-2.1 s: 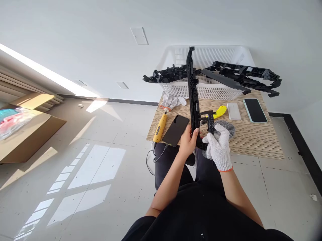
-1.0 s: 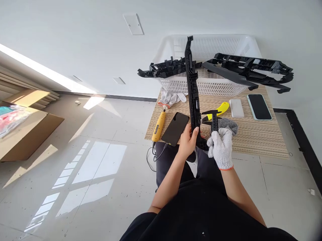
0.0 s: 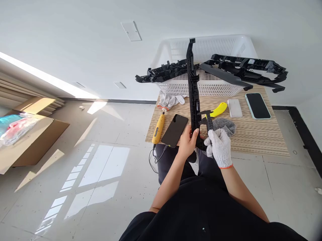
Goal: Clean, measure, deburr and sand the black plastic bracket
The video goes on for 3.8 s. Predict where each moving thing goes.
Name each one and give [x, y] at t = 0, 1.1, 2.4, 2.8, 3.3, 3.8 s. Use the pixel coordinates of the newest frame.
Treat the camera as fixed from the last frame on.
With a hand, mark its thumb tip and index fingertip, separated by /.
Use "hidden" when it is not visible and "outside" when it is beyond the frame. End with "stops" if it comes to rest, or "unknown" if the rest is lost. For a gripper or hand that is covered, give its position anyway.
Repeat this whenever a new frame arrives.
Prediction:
long black plastic bracket: [194, 94] [191, 93] [191, 92] [191, 93] [194, 105] [194, 111]
black caliper: [209, 123] [207, 122] [207, 122] [206, 122] [208, 122] [225, 117]
right hand: [209, 128]/[214, 136] [203, 132]/[210, 132] [202, 132]/[210, 132] [202, 132]/[210, 133] [206, 130]/[211, 133] [223, 115]/[226, 119]

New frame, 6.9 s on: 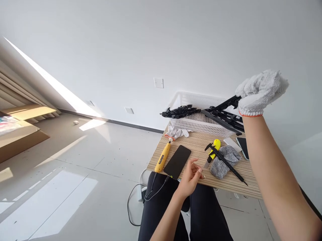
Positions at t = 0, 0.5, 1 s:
left hand: [201, 168]/[199, 160] [202, 169]/[204, 169] [203, 173]/[205, 171]

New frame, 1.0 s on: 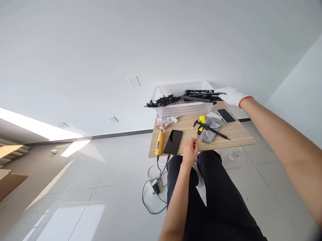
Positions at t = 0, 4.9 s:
left hand: [195, 144]/[197, 142] [128, 51]/[107, 59]
right hand: [219, 96]/[215, 93] [226, 131]/[221, 127]

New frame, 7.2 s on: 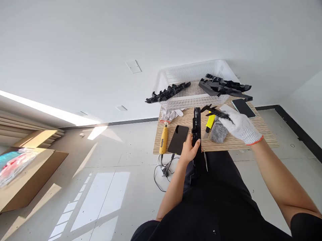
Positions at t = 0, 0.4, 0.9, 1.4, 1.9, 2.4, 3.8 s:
black caliper: [218, 113] [213, 114] [210, 112] [207, 111] [206, 112] [206, 114] [248, 128]
right hand: [221, 117]/[220, 118] [208, 117]/[220, 115] [212, 114]/[215, 108] [210, 113]/[215, 107] [209, 114]/[213, 101] [214, 113]/[210, 104] [225, 127]/[230, 128]

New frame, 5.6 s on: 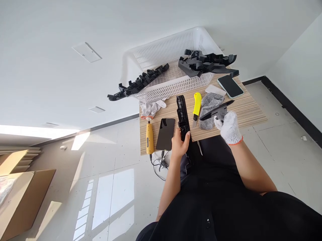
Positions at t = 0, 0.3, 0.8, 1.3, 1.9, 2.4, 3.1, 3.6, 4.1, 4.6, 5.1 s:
black caliper: hidden [214, 108] [204, 102] [201, 103] hidden hidden [196, 116] [195, 135] [181, 170] [181, 138] [203, 125]
long black plastic bracket: [185, 130] [185, 129] [186, 127] [186, 128] [186, 129] [187, 128] [189, 131] [186, 145] [200, 177] [198, 182] [195, 161]
left hand: [189, 132]/[183, 135] [189, 132]/[184, 135] [190, 131]/[187, 131] [191, 131]/[186, 131] [190, 132]/[185, 133] [191, 133]/[186, 134] [189, 131]/[187, 125] [188, 145]/[188, 137] [209, 192]/[205, 165] [215, 215]/[206, 188] [211, 192]/[204, 179]

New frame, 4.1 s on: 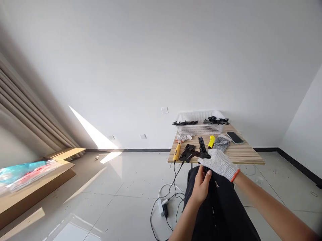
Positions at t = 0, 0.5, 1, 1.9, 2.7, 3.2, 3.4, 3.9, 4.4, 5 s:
black caliper: [197, 155] [201, 139] [212, 143] [218, 144] [215, 143] [214, 143] [215, 142] [208, 153] [206, 152] [208, 145]
long black plastic bracket: [207, 169] [205, 173] [204, 163] [211, 155] [208, 154] [208, 155] [206, 155] [203, 143] [202, 141] [201, 141]
left hand: [210, 170]/[211, 167] [214, 196]/[210, 190] [213, 188]/[209, 185] [217, 174]/[214, 174] [214, 173]/[211, 172] [213, 172]/[211, 171] [213, 171]/[210, 171] [209, 154]/[207, 155] [207, 162]/[208, 159] [203, 163]/[206, 162]
right hand: [199, 159]/[204, 161] [203, 144]/[210, 145] [215, 146]/[218, 141] [221, 145]/[224, 137] [219, 143]/[220, 137] [216, 144]/[218, 137] [216, 145]/[217, 139] [207, 154]/[205, 150] [205, 151]/[203, 146] [211, 145]/[212, 141]

